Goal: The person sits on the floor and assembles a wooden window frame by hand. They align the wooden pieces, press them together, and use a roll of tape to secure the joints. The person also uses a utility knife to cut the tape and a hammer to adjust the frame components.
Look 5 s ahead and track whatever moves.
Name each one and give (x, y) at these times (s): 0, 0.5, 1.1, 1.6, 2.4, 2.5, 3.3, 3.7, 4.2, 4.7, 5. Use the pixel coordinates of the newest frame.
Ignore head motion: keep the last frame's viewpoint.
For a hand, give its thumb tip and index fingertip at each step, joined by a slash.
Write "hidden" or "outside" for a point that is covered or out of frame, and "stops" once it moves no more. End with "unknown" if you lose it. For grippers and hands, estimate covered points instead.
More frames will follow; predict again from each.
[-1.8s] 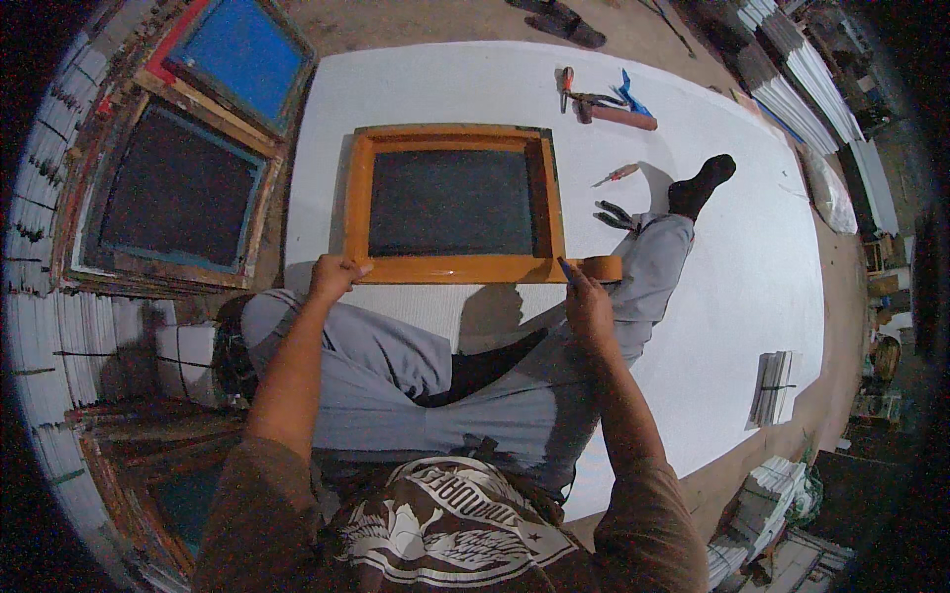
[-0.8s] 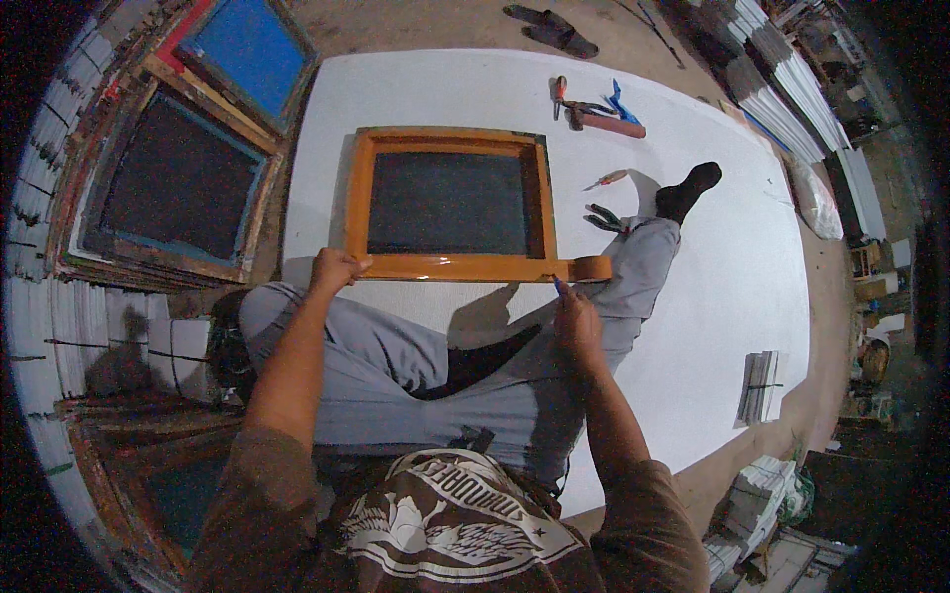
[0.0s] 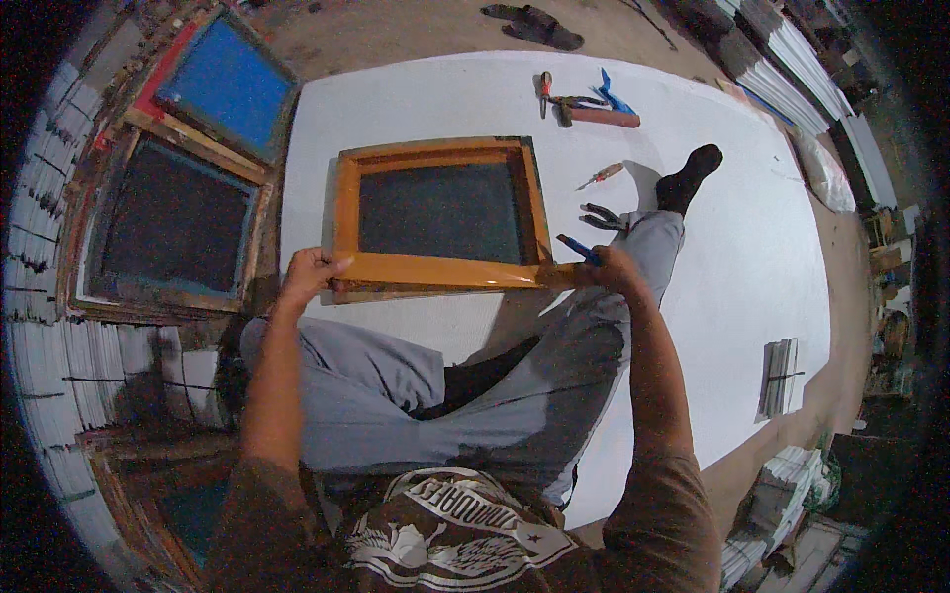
roll of brown tape: (589, 273) (601, 211) (599, 224) stops
blue utility knife: (582, 251) (601, 206) (582, 231) (574, 259) stops
long strip of brown tape: (439, 271) (445, 263) (439, 266) (439, 265) (436, 241) (432, 239) (438, 247) (418, 260) (430, 253) (437, 270) (441, 275)
left hand: (350, 261)/(339, 266) (352, 246)/(341, 249) (356, 256)/(343, 259) (357, 255)/(346, 254) (335, 238)/(326, 239) (328, 236)/(319, 238) (344, 250)/(336, 254) (324, 239)/(321, 246) (337, 247)/(332, 253) (350, 269)/(342, 273) (353, 269)/(340, 266)
right hand: (585, 270)/(594, 261) (593, 220)/(595, 211) (583, 246)/(588, 231) (541, 268)/(538, 249) (563, 247)/(566, 244) (558, 244)/(562, 239) (548, 238)/(557, 227) (524, 264)/(530, 245) (545, 253)/(547, 237) (551, 263)/(549, 257) (555, 271)/(552, 264)

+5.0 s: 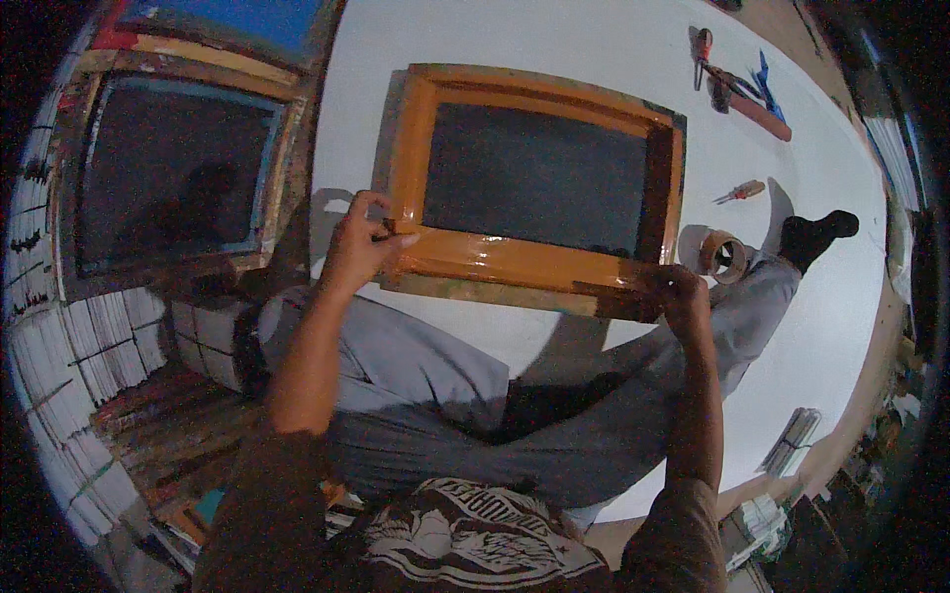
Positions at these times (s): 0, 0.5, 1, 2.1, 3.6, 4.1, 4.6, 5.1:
wooden screen frame with dark mesh: (536, 184) (536, 184) (536, 184) (536, 184) (539, 173) (536, 139) stops
long strip of brown tape: (527, 261) (535, 272) (532, 281) (529, 278) (529, 270) (526, 234) (527, 234) (528, 249)
left hand: (411, 234)/(394, 225) (421, 254)/(410, 246) (416, 258)/(407, 253) (415, 252)/(397, 250) (424, 271)/(431, 236) (412, 222)/(427, 193) (403, 214)/(428, 188) (434, 233)/(423, 185)
right hand: (657, 286)/(656, 274) (655, 288)/(654, 279) (641, 286)/(643, 283) (637, 279)/(641, 269) (628, 292)/(633, 267) (633, 265)/(628, 239) (631, 276)/(626, 252) (633, 288)/(635, 275)

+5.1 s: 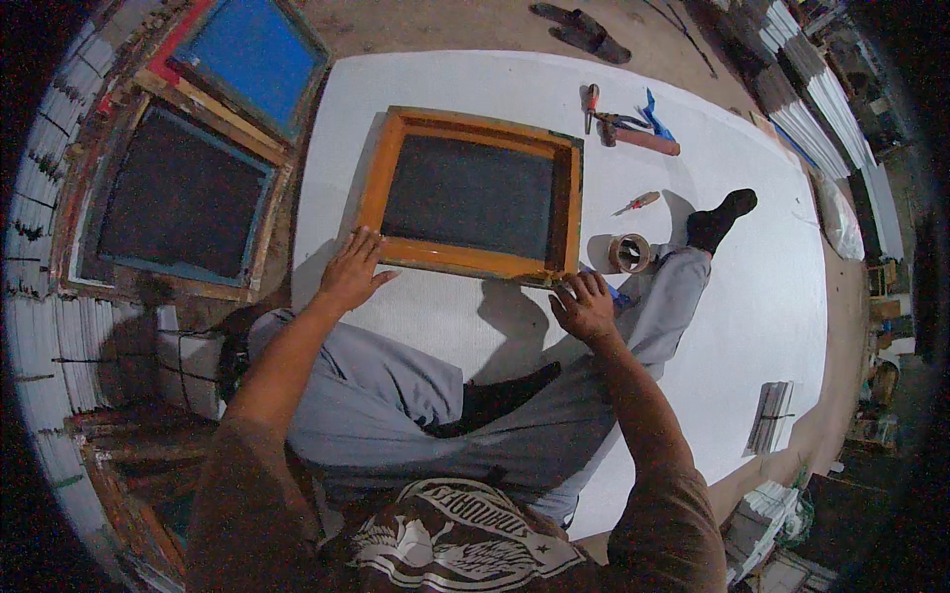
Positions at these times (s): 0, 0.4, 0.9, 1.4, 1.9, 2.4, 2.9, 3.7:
blue utility knife: (616, 295) (616, 295) (616, 295) (616, 295) (616, 295) (608, 263) (543, 290) (546, 289)
left hand: (393, 271)/(383, 235) (482, 245)/(451, 208) (468, 262)/(428, 213) (405, 255)/(370, 224) (403, 255)/(375, 225) (486, 304)/(493, 267) (501, 310)/(512, 271) (500, 314)/(511, 270)
right hand: (559, 295)/(557, 283) (502, 243)/(525, 208) (503, 247)/(523, 214) (473, 266)/(494, 229) (572, 279)/(577, 267) (596, 277)/(605, 277) (537, 291)/(543, 300) (539, 292)/(544, 302)

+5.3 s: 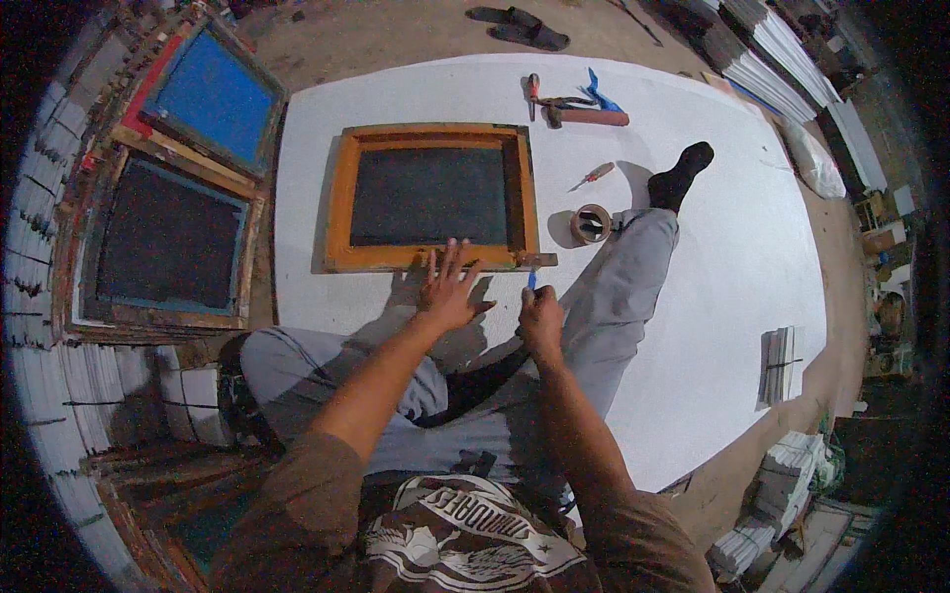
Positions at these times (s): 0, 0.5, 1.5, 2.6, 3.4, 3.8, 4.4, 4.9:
blue utility knife: (531, 285) (538, 276) (545, 271) (544, 265) (543, 260) (542, 257) (551, 257) (549, 260)
left hand: (494, 303)/(483, 256) (513, 299)/(506, 258) (518, 275)/(514, 258) (509, 305)/(503, 265) (484, 303)/(505, 272) (470, 303)/(455, 264) (386, 278)/(348, 250) (369, 271)/(341, 238)
right hand: (528, 289)/(536, 299) (533, 282)/(536, 292) (542, 278)/(540, 288) (545, 273)/(539, 277) (542, 269)/(536, 273) (540, 269)/(533, 272) (551, 267)/(545, 271) (549, 270)/(542, 275)

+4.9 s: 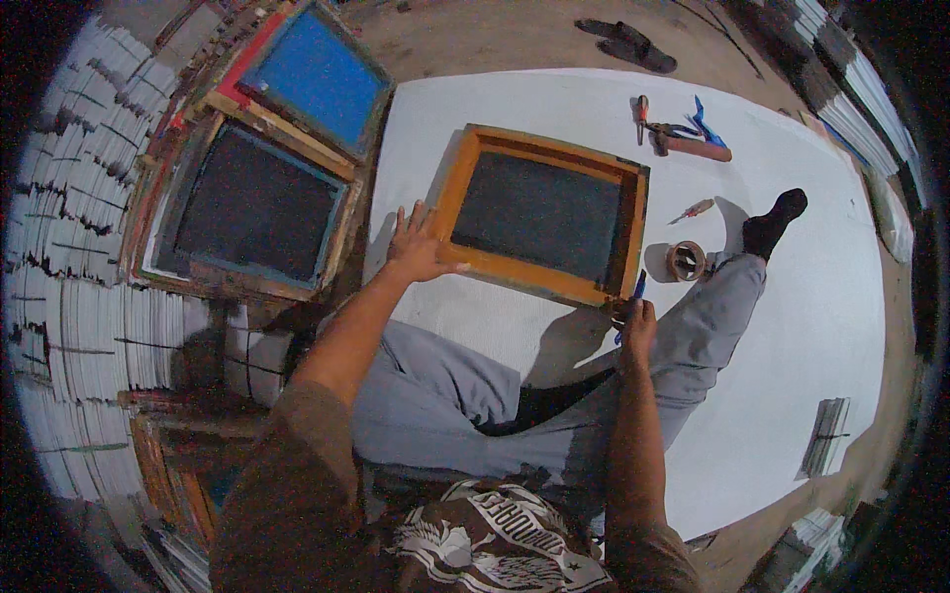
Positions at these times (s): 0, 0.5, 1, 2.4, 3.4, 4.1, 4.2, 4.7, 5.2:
left hand: (462, 269)/(437, 232) (481, 282)/(452, 248) (473, 281)/(446, 250) (428, 227)/(425, 251) (424, 223)/(422, 249) (439, 221)/(437, 243) (446, 228)/(434, 233) (439, 254)/(422, 242) (466, 283)/(445, 276)
right hand: (638, 299)/(630, 302) (651, 295)/(656, 296) (590, 288)/(605, 286) (438, 232)/(452, 259) (580, 285)/(572, 255) (437, 262)/(446, 246) (465, 284)/(471, 256) (565, 291)/(566, 266) (554, 295)/(570, 257)

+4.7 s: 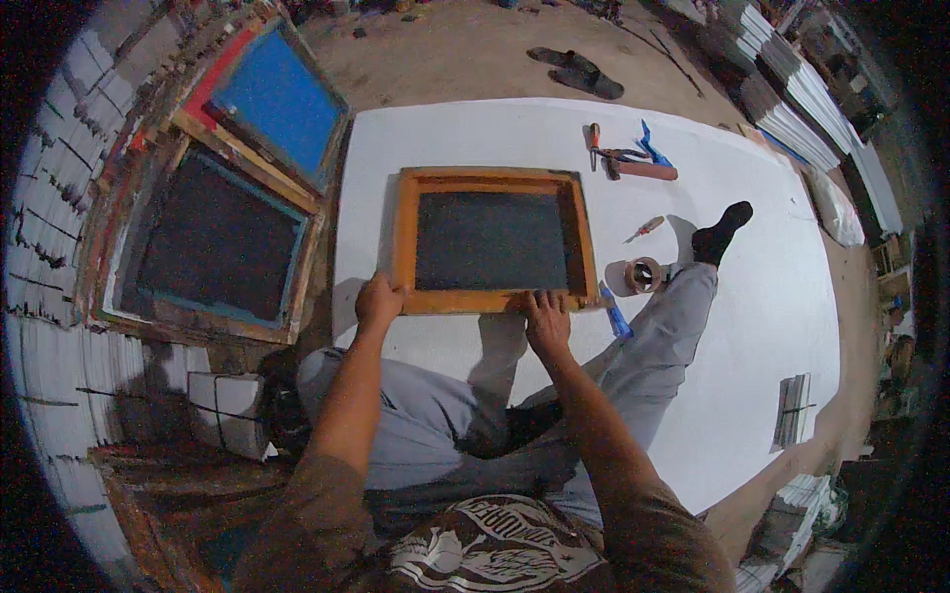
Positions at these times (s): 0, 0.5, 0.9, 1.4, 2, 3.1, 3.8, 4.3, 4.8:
roll of brown tape: (643, 276) (643, 276) (643, 276) (618, 261) (553, 279) (530, 332) (564, 346) (554, 354) (558, 354)
long strip of brown tape: (491, 301) (515, 298) (520, 297) (522, 275) stops
left hand: (406, 287)/(388, 276) (440, 315)/(416, 309) (426, 316)/(395, 309) (447, 325)/(431, 305) (533, 290)/(514, 243) (504, 302)/(494, 304) (522, 329)/(512, 331) (507, 338)/(499, 342) (504, 338)/(497, 345)
right hand: (532, 315)/(531, 291) (521, 320)/(535, 282) (565, 300)/(578, 278) (618, 280)/(619, 276) (561, 311)/(566, 297) (549, 336)/(547, 318) (564, 338)/(560, 337) (552, 348)/(549, 340) (595, 310)/(605, 295)

